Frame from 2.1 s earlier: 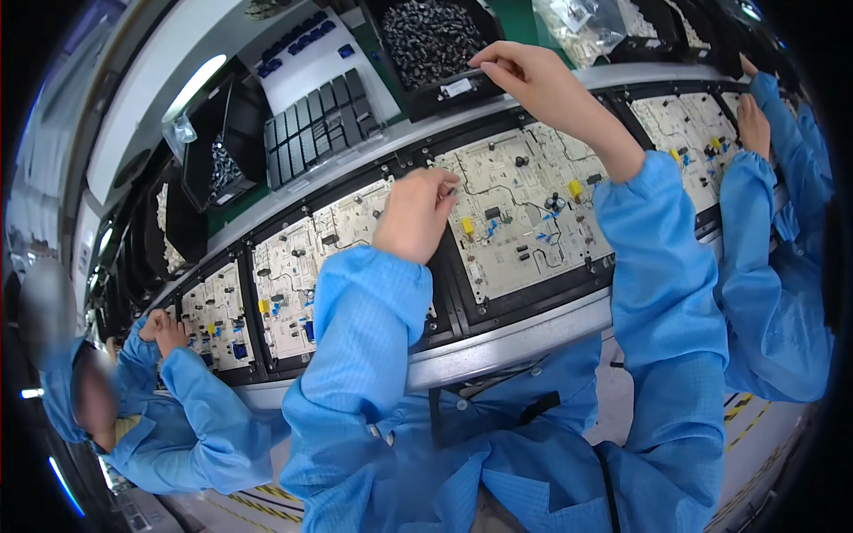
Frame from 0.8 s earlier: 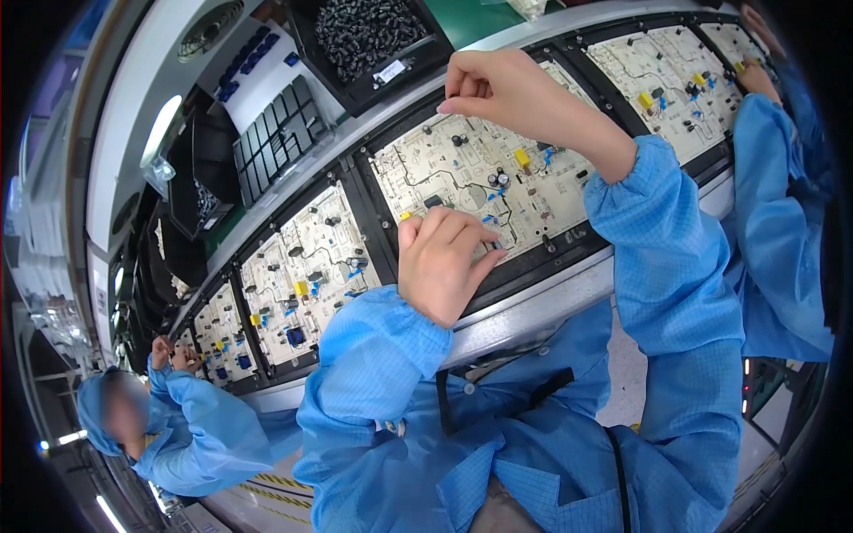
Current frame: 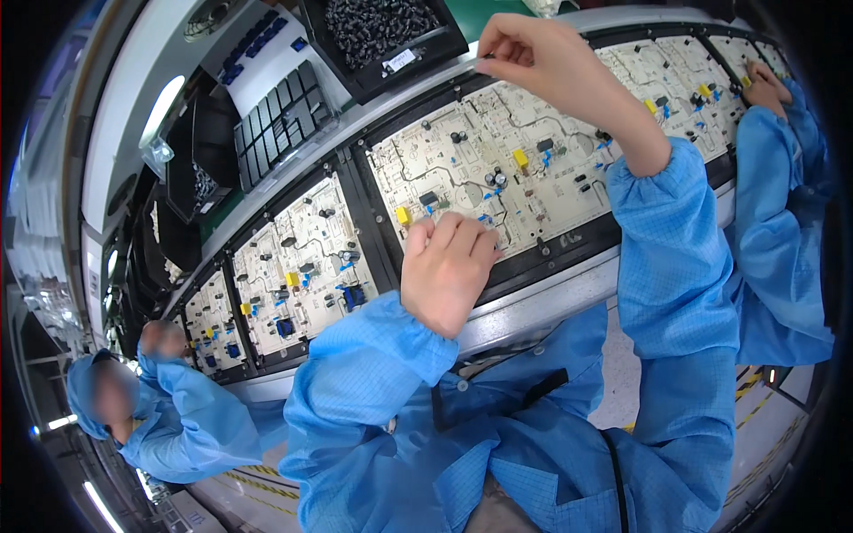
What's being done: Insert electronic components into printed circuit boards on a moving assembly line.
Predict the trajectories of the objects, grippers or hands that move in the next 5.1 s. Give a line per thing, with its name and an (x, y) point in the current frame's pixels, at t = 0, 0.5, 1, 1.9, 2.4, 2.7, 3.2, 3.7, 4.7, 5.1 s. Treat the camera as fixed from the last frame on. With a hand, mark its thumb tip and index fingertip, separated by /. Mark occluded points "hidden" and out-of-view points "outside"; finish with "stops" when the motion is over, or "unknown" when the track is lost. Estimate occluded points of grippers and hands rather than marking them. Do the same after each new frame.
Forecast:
small black cylindrical capacitor: (477, 65) (560, 97) (563, 96) (568, 96) (571, 94) (571, 95) (576, 95) (572, 98) hidden hidden
blue and black block component: hidden hidden hidden (330, 32) (330, 32) (330, 32) (330, 32) (330, 32) (317, 61) (432, 89)
left hand: (492, 256)/(495, 240) (365, 203)/(348, 183) (169, 180)/(166, 173) (184, 151)/(180, 144) (281, 101)/(266, 87) (289, 101)/(276, 91) (339, 139)/(315, 93) (339, 122)/(318, 84) (314, 85)/(308, 86) (377, 161)/(377, 154)
right hand: (483, 66)/(493, 57) (564, 96)/(555, 89) (569, 98)/(563, 90) (574, 98)/(564, 89) (573, 95)/(564, 88) (576, 98)/(567, 91) (574, 97)/(567, 89) (574, 101)/(564, 92) (328, 56)/(305, 57) (440, 103)/(430, 86)

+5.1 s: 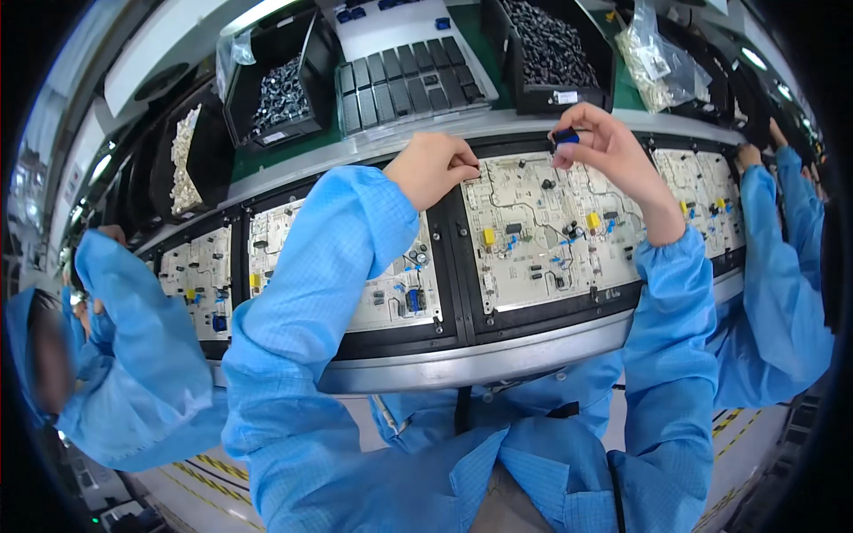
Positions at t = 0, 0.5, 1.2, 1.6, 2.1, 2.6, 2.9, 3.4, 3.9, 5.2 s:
black rectangular box capacitor: (473, 171) (484, 187) (481, 166) (483, 187) (483, 188) (486, 188) (483, 188) (484, 194) stops
blue and black block component: (565, 137) (585, 130) (587, 129) (590, 129) (589, 136) (590, 140) (591, 147) (599, 165) (576, 209) (597, 263)
left hand: (475, 173)/(471, 167) (475, 189)/(480, 180) (475, 169)/(475, 161) (478, 193)/(490, 178) (475, 191)/(485, 177) (479, 194)/(486, 180) (478, 195)/(485, 179) (478, 202)/(482, 180) (320, 42)/(316, 44) (315, 62)/(306, 66)
right hand: (562, 150)/(558, 132) (578, 136)/(574, 124) (580, 136)/(575, 123) (582, 137)/(579, 124) (584, 146)/(577, 129) (584, 153)/(578, 135) (584, 156)/(576, 141) (594, 152)/(592, 159) (575, 225)/(567, 199) (602, 287)/(593, 253)

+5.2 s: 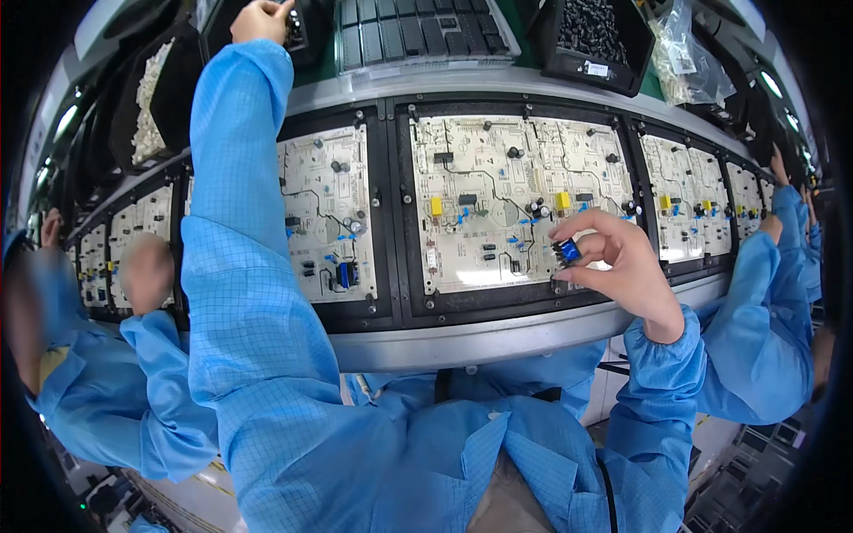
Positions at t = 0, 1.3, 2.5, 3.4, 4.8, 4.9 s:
blue and black block component: (568, 251) (534, 254) stops
small black cylindrical capacitor: (289, 16) hidden (433, 116) (469, 134) (598, 263) (599, 258)
black rectangular box capacitor: hidden hidden (572, 24) (562, 151) stops
small black cylindrical capacitor: hidden hidden hidden hidden (633, 53) (651, 83)
left hand: (296, 1)/(286, 6) outside (432, 128)/(440, 103) (467, 148)/(470, 116) (594, 272)/(604, 260) (598, 269)/(607, 258)
right hand: (570, 278)/(565, 238) (539, 67)/(539, 48) (573, 40)/(560, 28) (563, 155)/(557, 145) (639, 56)/(641, 53) (657, 86)/(658, 83)

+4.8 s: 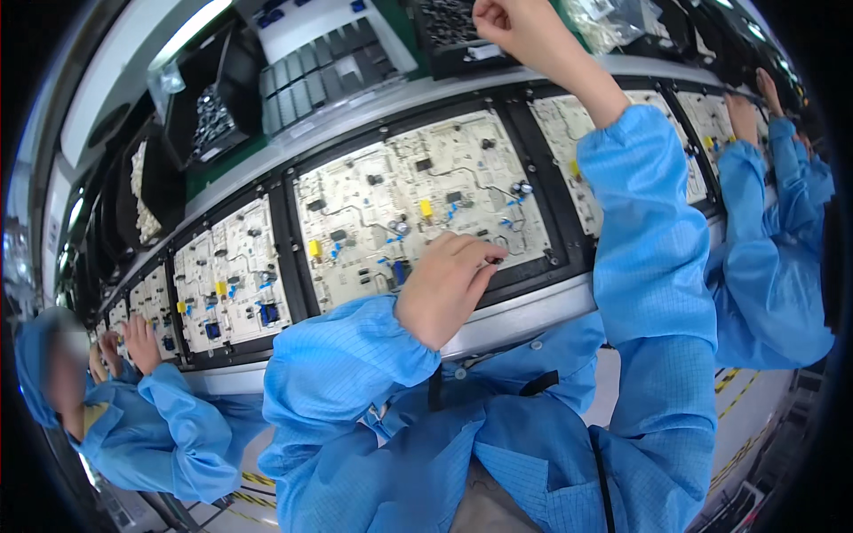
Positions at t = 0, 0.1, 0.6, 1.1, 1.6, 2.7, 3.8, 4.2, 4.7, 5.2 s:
small black cylindrical capacitor: (496, 260) (499, 254) (502, 250) stops
small black cylindrical capacitor: (476, 19) (502, 41) (548, 66) (544, 76) (535, 109) (546, 101) hidden hidden hidden hidden
blue and black block component: (357, 5) (357, 5) (357, 5) (357, 5) (357, 5) (443, 45) (532, 246) (522, 228) (520, 239) (514, 237)
left hand: (490, 271)/(499, 255) (498, 266)/(505, 252) (497, 260)/(500, 246) (500, 254)/(503, 242) (478, 195)/(472, 165) (438, 68)/(447, 37) (473, 213)/(482, 134) (205, 102)/(199, 95) (268, 92)/(245, 86) (270, 88)/(257, 89)
right hand: (481, 19)/(486, 14) (509, 41)/(513, 36) (556, 70)/(560, 64) (549, 80)/(553, 74) (547, 113)/(543, 105) (555, 106)/(554, 99) (552, 262)/(541, 223) (544, 235)/(536, 208) (540, 253)/(532, 225) (540, 258)/(521, 226)

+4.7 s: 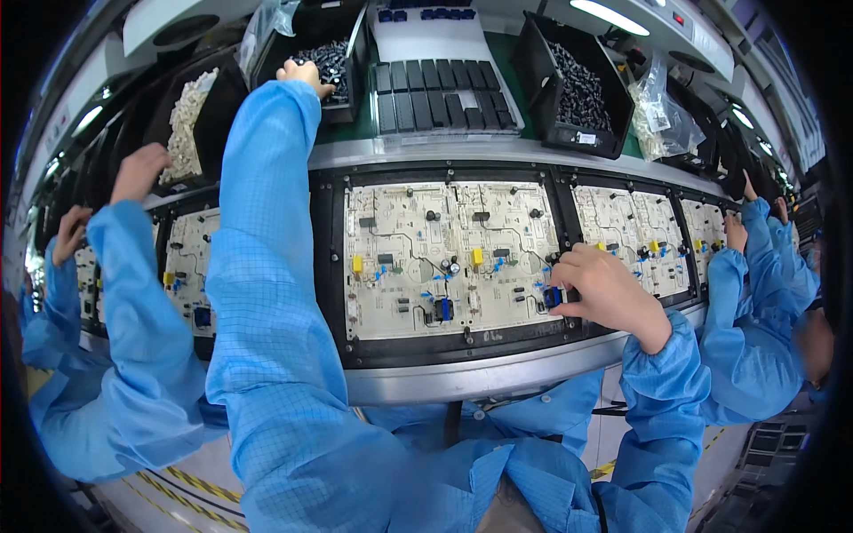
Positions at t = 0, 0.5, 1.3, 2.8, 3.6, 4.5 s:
small black cylindrical capacitor: hidden hidden hidden (607, 176) (621, 209) (625, 211)
small black cylindrical capacitor: hidden hidden (322, 61) (318, 115) (506, 235) (533, 251)
left hand: (328, 90)/(306, 74) (333, 86)/(318, 82) (323, 60)/(315, 52) (317, 127)/(314, 109) (505, 252)/(509, 222) (533, 266)/(541, 239)
right hand: (560, 312)/(561, 287) (558, 315)/(553, 286) (557, 310)/(552, 282) (612, 184)/(608, 175) (623, 211)/(616, 204) (617, 147)/(615, 138)

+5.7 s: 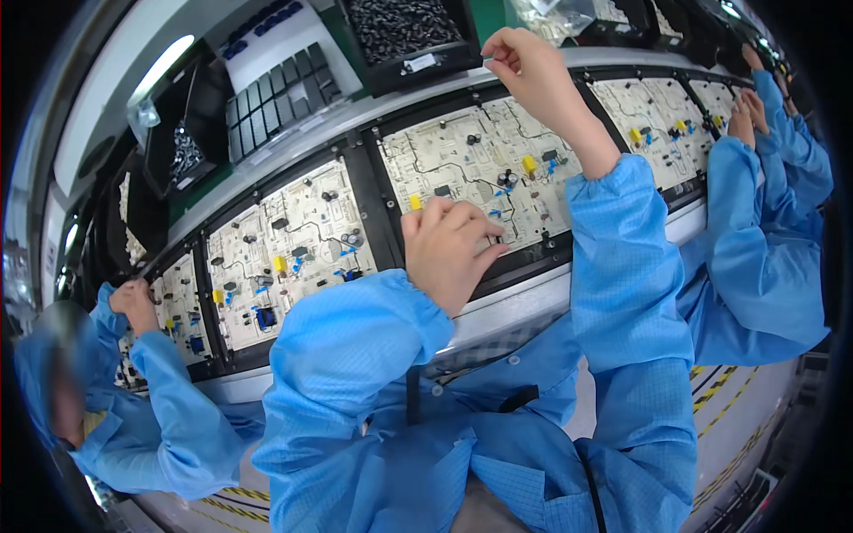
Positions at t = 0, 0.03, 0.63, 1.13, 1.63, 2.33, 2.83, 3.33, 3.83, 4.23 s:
small black cylindrical capacitor: (485, 59) (494, 60) (533, 68) (561, 113) (565, 119) hidden hidden hidden hidden hidden
black rectangular box capacitor: hidden hidden hidden hidden hidden hidden (361, 65) (370, 99) (431, 144) (422, 160)
left hand: (499, 251)/(496, 235) (501, 251)/(498, 235) (504, 251)/(507, 233) (477, 275)/(465, 227) (191, 120)/(188, 121) (227, 130)/(228, 127) (231, 125)/(227, 125) (231, 127)/(232, 124) (227, 127)/(225, 126) (222, 123)/(219, 122)
right hand: (486, 60)/(489, 49) (494, 61)/(496, 51) (542, 70)/(540, 62) (572, 117)/(563, 103) (572, 120)/(562, 106) (367, 70)/(362, 69) (372, 61)/(370, 58) (381, 103)/(369, 86) (440, 148)/(434, 134) (426, 164)/(425, 155)

